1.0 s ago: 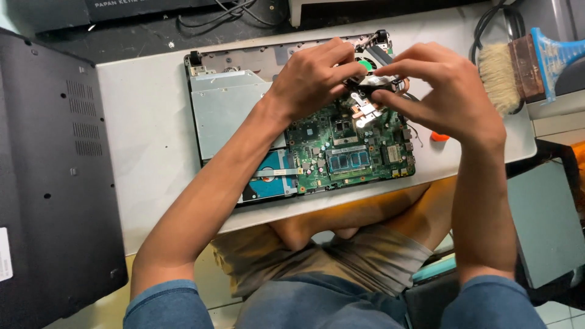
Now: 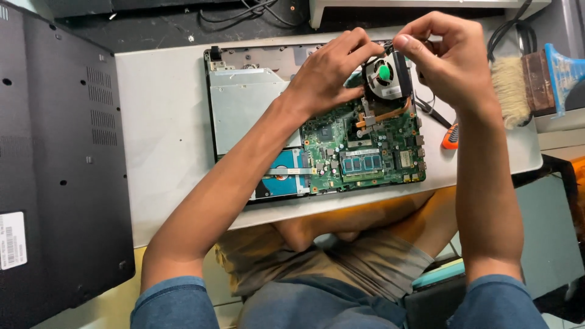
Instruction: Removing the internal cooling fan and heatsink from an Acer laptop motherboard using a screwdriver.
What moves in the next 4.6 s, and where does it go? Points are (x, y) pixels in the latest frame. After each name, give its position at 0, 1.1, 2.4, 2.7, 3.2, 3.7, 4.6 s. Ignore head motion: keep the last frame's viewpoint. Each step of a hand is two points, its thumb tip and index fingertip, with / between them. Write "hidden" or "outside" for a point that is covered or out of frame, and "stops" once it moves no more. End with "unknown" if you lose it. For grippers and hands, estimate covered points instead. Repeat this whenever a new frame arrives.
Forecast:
cooling fan with copper heatsink: (386, 84) (371, 85) (361, 84) stops
thin black laptop cable: (388, 46) (364, 50) (370, 58) (354, 55) (350, 46) (366, 15) (382, 51)
left hand: (363, 88)/(378, 51) (349, 59)/(359, 46) (369, 47)/(369, 35) (358, 74)/(340, 59) (323, 44)/(322, 43) (355, 47)/(349, 30) (385, 53)/(377, 54)
right hand: (394, 37)/(399, 44) (370, 74)/(371, 50) (422, 86)/(416, 78) (411, 155)/(407, 151) (489, 93)/(481, 88) (474, 100)/(472, 93) (469, 102)/(464, 99)

